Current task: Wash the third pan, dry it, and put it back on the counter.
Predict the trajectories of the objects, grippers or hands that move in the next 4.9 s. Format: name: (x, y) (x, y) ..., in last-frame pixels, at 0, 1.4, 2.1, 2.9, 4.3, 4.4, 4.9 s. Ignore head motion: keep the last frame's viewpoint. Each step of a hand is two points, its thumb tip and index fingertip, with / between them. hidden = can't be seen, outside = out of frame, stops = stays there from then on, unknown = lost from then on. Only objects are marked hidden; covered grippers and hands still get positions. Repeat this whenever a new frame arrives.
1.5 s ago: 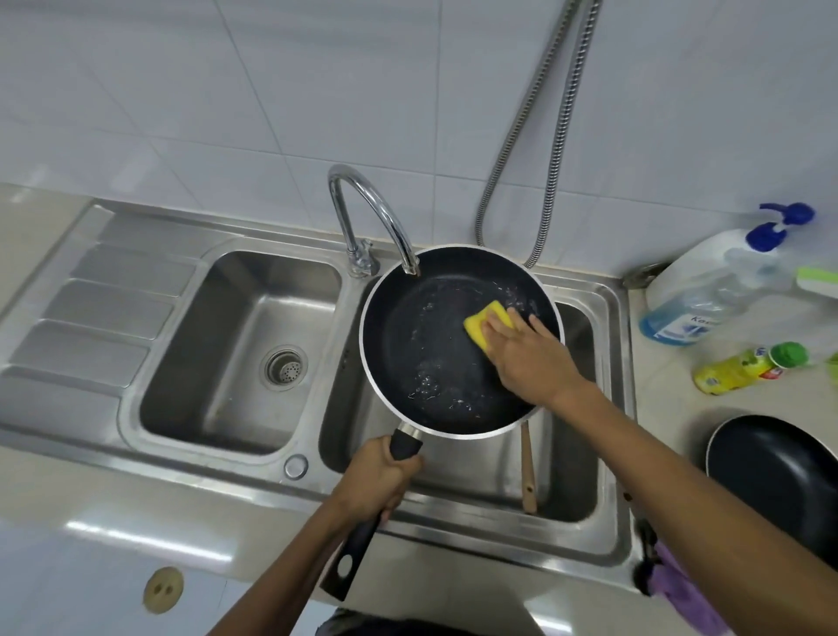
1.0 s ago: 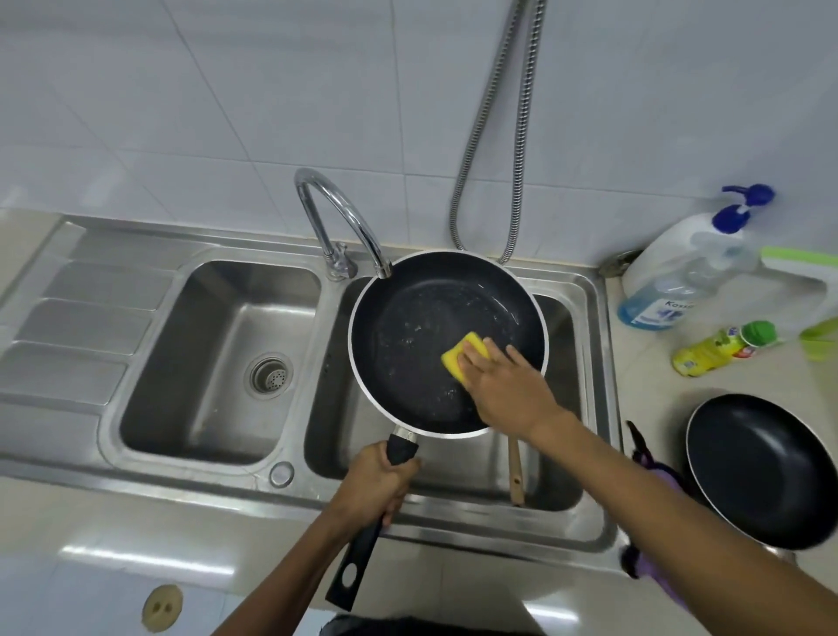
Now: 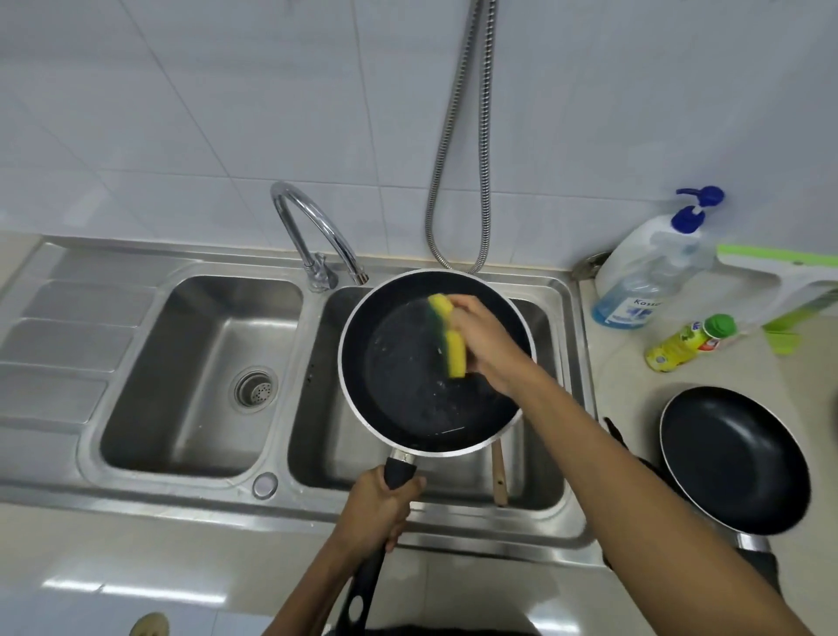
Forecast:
black frying pan with purple underside: (432, 363) (385, 371) (403, 336) (427, 333) (439, 337) (425, 326) (424, 321)
yellow sponge: (446, 336) (579, 332) (599, 377) stops
left hand: (424, 479)/(400, 497) (392, 489)/(370, 506) (459, 418)/(473, 444) (317, 280)/(322, 251) (479, 443)/(491, 460) (463, 433)/(474, 448) (459, 430)/(468, 447)
right hand: (444, 315)/(437, 303) (569, 328)/(580, 329) (467, 442)/(443, 472) (456, 468)/(460, 504) (471, 464)/(459, 460) (454, 453)/(444, 458) (450, 448)/(439, 447)

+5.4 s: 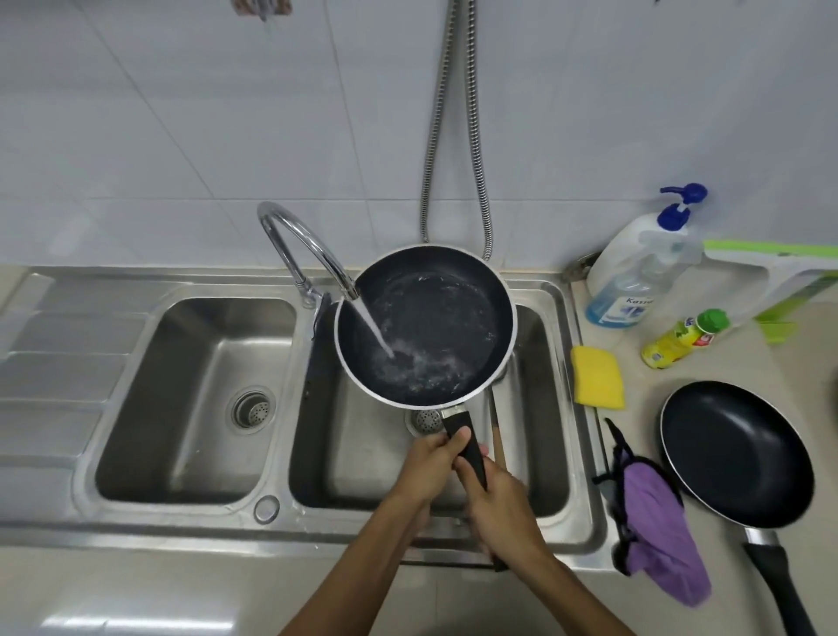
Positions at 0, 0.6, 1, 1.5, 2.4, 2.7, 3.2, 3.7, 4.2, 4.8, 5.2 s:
black frying pan with purple underside: (426, 327) (438, 344) (415, 354) (417, 351) (430, 332) (418, 356) (429, 389) (435, 384) (403, 372) (396, 395) (415, 385)
yellow sponge: (597, 376) (597, 376) (597, 376) (597, 376) (597, 376) (597, 376) (582, 364) (354, 416) (436, 369) (587, 346) (601, 359)
purple cloth with black trim: (656, 525) (656, 525) (656, 525) (656, 525) (656, 525) (656, 525) (656, 525) (656, 525) (656, 525) (656, 525) (673, 519)
left hand: (468, 436)/(478, 452) (497, 444)/(505, 463) (490, 458)/(502, 469) (312, 349)/(319, 362) (371, 394)/(376, 401) (517, 458)/(520, 481) (450, 495)/(440, 538) (422, 522)/(394, 549) (391, 508)/(363, 530) (398, 516)/(378, 540) (416, 504)/(390, 534)
right hand: (458, 458)/(451, 457) (482, 480)/(484, 463) (479, 492)/(483, 464) (489, 488)/(496, 484) (492, 483)/(505, 489) (484, 502)/(491, 470) (573, 375)/(589, 350) (369, 431)/(356, 397) (450, 394)/(428, 362) (585, 370)/(596, 352) (613, 507)/(623, 469)

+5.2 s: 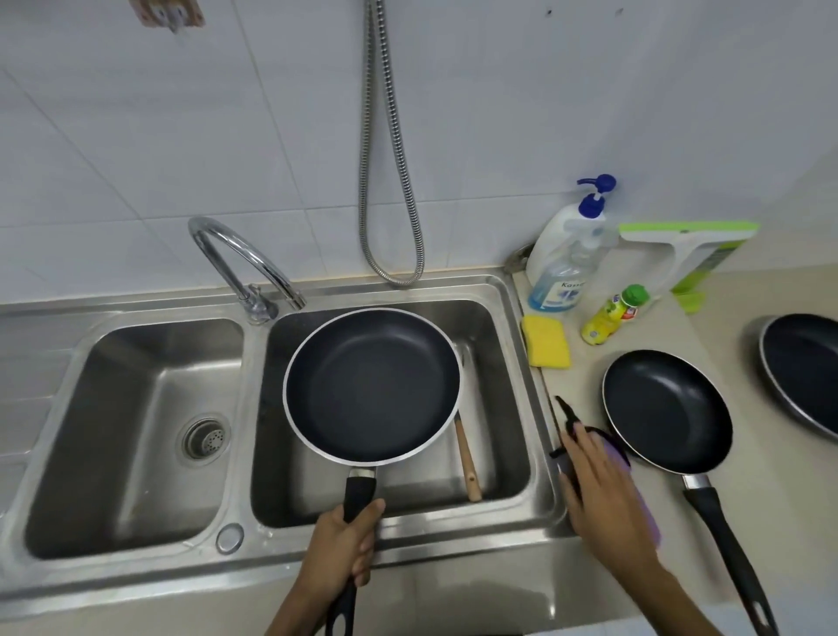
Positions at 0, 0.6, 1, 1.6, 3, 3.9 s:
black frying pan with purple underside: (373, 387) (386, 388) (365, 385) (414, 387) (414, 401) (380, 376)
purple cloth with black trim: (618, 475) (325, 439) (399, 376) (319, 420) (431, 312) (384, 406)
left hand: (386, 503)/(362, 538) (380, 528)/(367, 551) (362, 524)/(346, 544) (392, 534)/(387, 554) (382, 517)/(373, 496) (344, 567)/(341, 520)
right hand: (569, 476)/(575, 440) (360, 462)/(344, 421) (420, 412)/(410, 378) (330, 462)/(314, 414) (454, 334)/(442, 282) (403, 447)/(373, 416)

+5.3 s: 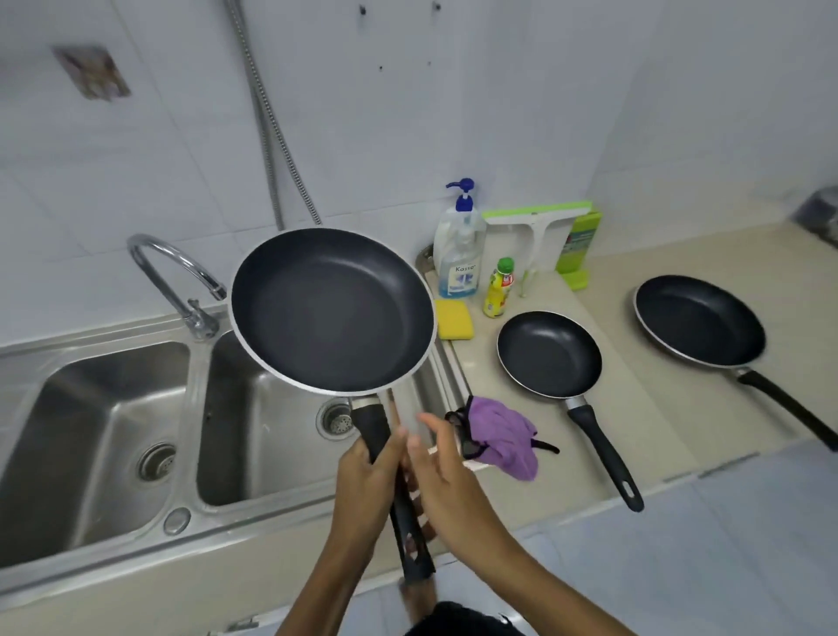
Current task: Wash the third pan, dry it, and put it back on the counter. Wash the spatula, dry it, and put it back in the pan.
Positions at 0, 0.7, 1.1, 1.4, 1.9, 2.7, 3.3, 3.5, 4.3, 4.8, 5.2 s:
black frying pan with purple underside: (333, 312) (525, 307) outside outside outside outside outside outside hidden hidden hidden
left hand: (404, 429)/(404, 460) (598, 428)/(621, 468) outside outside outside outside outside outside outside/(828, 539) (596, 563)/(523, 583) (400, 468)/(355, 477)
right hand: (414, 434)/(408, 414) (595, 480)/(587, 441) outside outside outside outside outside outside outside (608, 537)/(552, 497) (428, 463)/(419, 450)

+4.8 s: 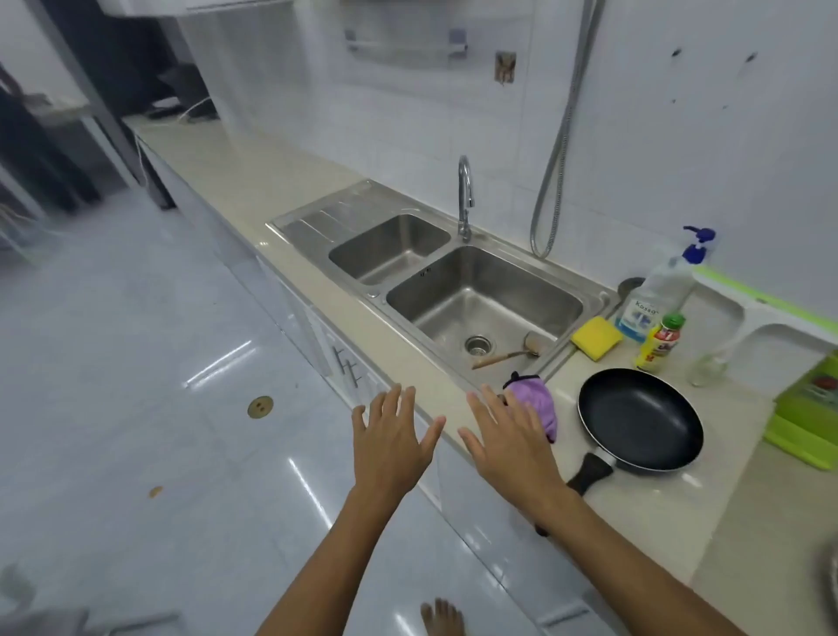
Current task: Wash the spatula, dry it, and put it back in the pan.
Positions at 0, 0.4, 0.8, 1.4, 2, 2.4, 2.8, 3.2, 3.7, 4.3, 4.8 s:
yellow sponge: (596, 337) (596, 337) (596, 337) (600, 325) (501, 290) (483, 263) (517, 245) (506, 228) (473, 237) (498, 240) (514, 263)
metal spatula with wooden handle: (508, 354) (508, 354) (508, 354) (508, 344) (473, 304) (439, 281) (451, 272) (450, 260) (446, 257) (466, 272) (459, 273)
left hand: (440, 416)/(411, 391) (439, 327)/(424, 318) (454, 300)/(453, 300) (511, 337)/(499, 347) (470, 303)/(466, 315) (434, 280)/(429, 292) (449, 270)/(447, 284) (448, 255)/(452, 273) (449, 252)/(456, 266) (461, 270)/(458, 284) (455, 273)/(450, 278)
right hand: (464, 429)/(475, 404) (458, 352)/(465, 350) (491, 331)/(509, 333) (575, 324)/(601, 329) (494, 299)/(501, 297) (485, 279)/(483, 277) (514, 252)/(517, 255) (509, 235)/(505, 243) (472, 251)/(472, 253) (504, 254)/(504, 255) (519, 285)/(517, 283)

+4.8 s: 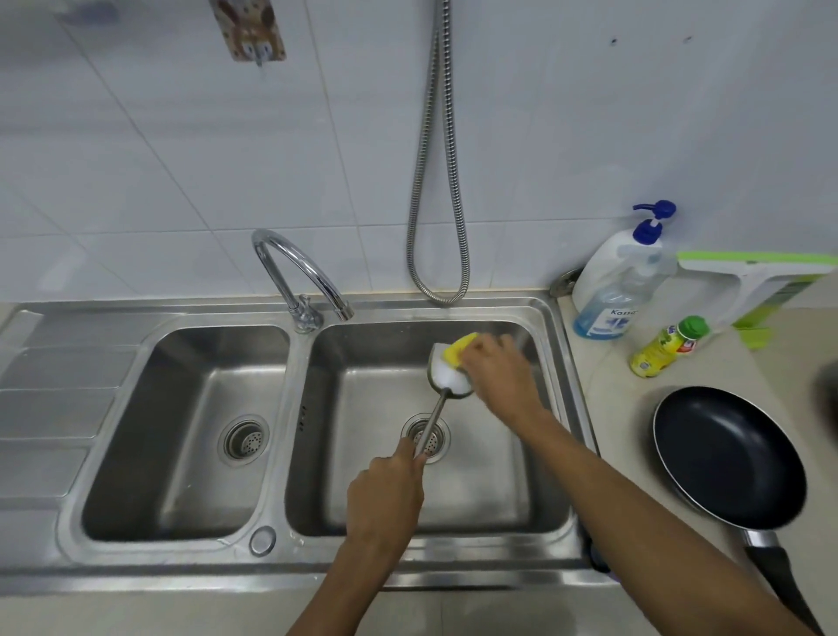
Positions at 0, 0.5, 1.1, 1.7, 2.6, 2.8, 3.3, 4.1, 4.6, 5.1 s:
yellow sponge: (460, 350) (583, 357) (592, 369) stops
purple cloth with black trim: (597, 557) (597, 557) (597, 557) (597, 557) (597, 557) (597, 557) (597, 557) (597, 557) (597, 557) (626, 534)
metal spatula with wooden handle: (424, 439) (421, 434) (411, 416) (408, 427) (414, 442) (418, 440) (424, 458) (470, 432) (458, 431) (409, 451)
left hand: (422, 447)/(408, 448) (422, 442)/(429, 452) (346, 337)/(328, 318) (316, 407)/(299, 369) (312, 443)/(294, 406) (312, 441)/(294, 405) (318, 375)/(316, 380) (311, 313)/(307, 303) (392, 428)/(398, 440) (417, 466)/(423, 477)
right hand: (478, 371)/(471, 367) (561, 377)/(589, 366) (419, 434)/(411, 427) (419, 449)/(415, 444) (431, 465)/(424, 453) (439, 471)/(432, 450) (484, 561)/(447, 486) (511, 495)/(485, 441) (469, 475)/(468, 436) (606, 542)/(624, 512)

